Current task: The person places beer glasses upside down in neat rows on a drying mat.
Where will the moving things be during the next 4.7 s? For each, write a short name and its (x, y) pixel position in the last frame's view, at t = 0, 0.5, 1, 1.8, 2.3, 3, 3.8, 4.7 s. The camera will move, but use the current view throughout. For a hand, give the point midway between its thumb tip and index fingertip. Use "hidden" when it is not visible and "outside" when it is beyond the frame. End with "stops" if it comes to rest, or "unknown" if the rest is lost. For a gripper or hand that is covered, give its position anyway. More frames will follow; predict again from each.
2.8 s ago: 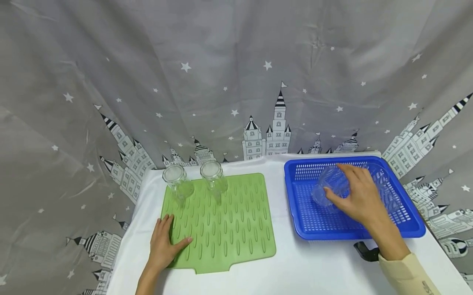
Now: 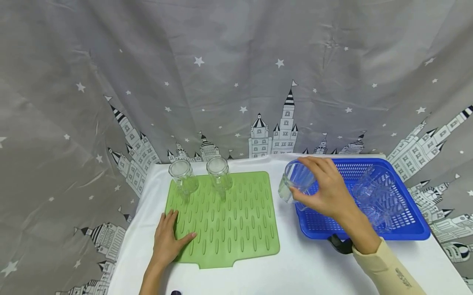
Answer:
clear glass beer mug: (295, 181) (287, 185) (281, 186) (271, 192) (265, 196) (260, 200) (257, 202) (247, 213)
left hand: (177, 221) (177, 222) (183, 219) (226, 215) (247, 208) (251, 209) (245, 209) (236, 202)
right hand: (286, 175) (278, 178) (271, 179) (260, 185) (253, 189) (248, 192) (253, 189) (261, 184)

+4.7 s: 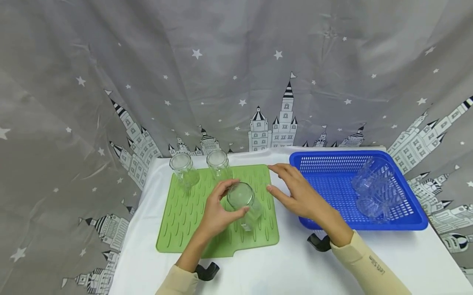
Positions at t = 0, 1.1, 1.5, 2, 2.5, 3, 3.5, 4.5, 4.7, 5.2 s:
clear glass beer mug: (245, 205) (249, 190) (252, 184) (255, 174) (254, 169) stops
left hand: (235, 194) (244, 181) (247, 175) (248, 164) (246, 158) (248, 156) (248, 154) (238, 163) (224, 172) (180, 198)
right hand: (259, 177) (270, 177) (282, 178) (311, 184) (349, 184) (373, 183) (376, 186) stops

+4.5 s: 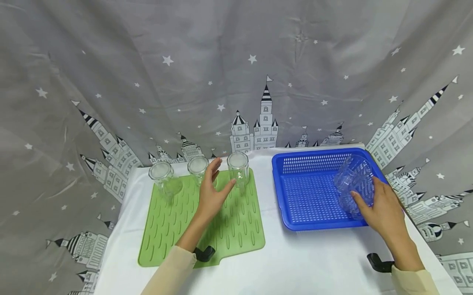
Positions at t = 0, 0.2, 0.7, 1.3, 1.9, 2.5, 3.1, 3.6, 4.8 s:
clear glass beer mug: (359, 196) (359, 196) (359, 196) (359, 196) (359, 196) (354, 197) (348, 196) (335, 191) (314, 184)
left hand: (219, 169) (205, 179) (160, 208) (155, 227) stops
right hand: (354, 184) (354, 184) (355, 185) (355, 185) (356, 187) (352, 187) (344, 184) (329, 182) (306, 175)

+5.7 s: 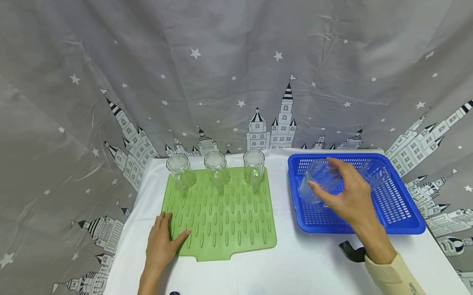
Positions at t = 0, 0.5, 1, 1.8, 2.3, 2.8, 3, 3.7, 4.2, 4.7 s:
clear glass beer mug: (318, 182) (304, 180) (287, 180) (256, 184) (239, 189) (222, 194) (215, 198) (198, 208) (201, 209) (207, 208)
left hand: (170, 221) (170, 221) (170, 221) (167, 221) (170, 221) (191, 218) (199, 216) (196, 216) (197, 217) (190, 218)
right hand: (310, 173) (296, 172) (276, 172) (243, 177) (226, 182) (208, 188) (200, 191) (183, 203) (186, 202) (202, 191)

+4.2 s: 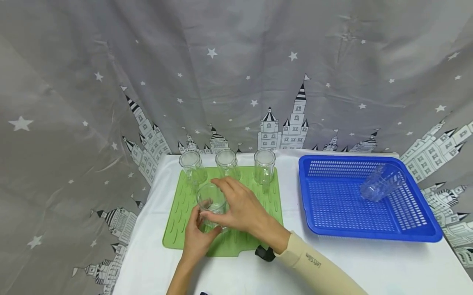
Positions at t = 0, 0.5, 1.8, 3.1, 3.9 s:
clear glass beer mug: (212, 205) (217, 204) (202, 208) (200, 202) (201, 202)
left hand: (208, 213) (201, 214) (192, 199) (192, 192) (190, 195)
right hand: (199, 197) (214, 188) (233, 181) (285, 172) (309, 169)

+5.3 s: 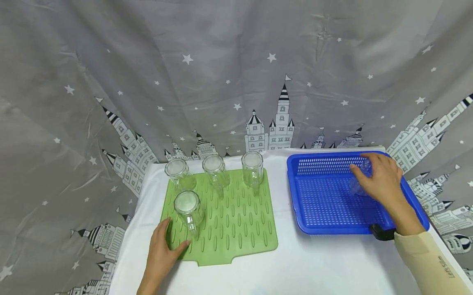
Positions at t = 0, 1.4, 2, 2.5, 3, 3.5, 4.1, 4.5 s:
right hand: (346, 159) (358, 168) (358, 171) (357, 173) (356, 175) (358, 174) (353, 174) (348, 173)

